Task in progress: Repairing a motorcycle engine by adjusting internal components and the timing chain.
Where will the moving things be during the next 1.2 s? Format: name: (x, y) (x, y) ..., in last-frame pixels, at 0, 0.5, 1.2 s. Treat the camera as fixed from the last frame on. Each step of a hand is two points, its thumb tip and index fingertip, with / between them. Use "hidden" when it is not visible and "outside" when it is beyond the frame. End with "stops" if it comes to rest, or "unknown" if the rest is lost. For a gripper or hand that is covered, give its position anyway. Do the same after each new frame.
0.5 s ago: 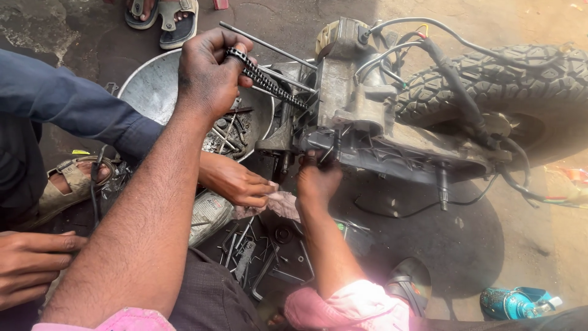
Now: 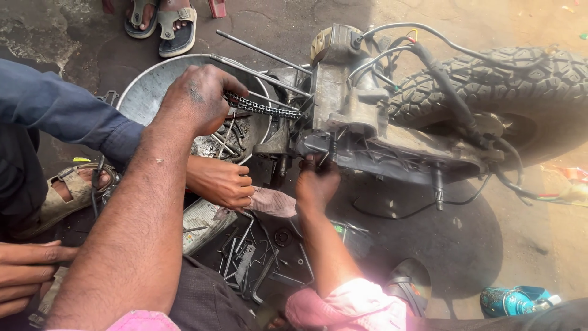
metal timing chain: (261, 107) (260, 102) (247, 108)
left hand: (220, 99)/(246, 86) (237, 103)/(241, 94) (212, 101)/(229, 94)
right hand: (310, 156)/(309, 158) (310, 155)/(312, 157) (307, 166)/(303, 173)

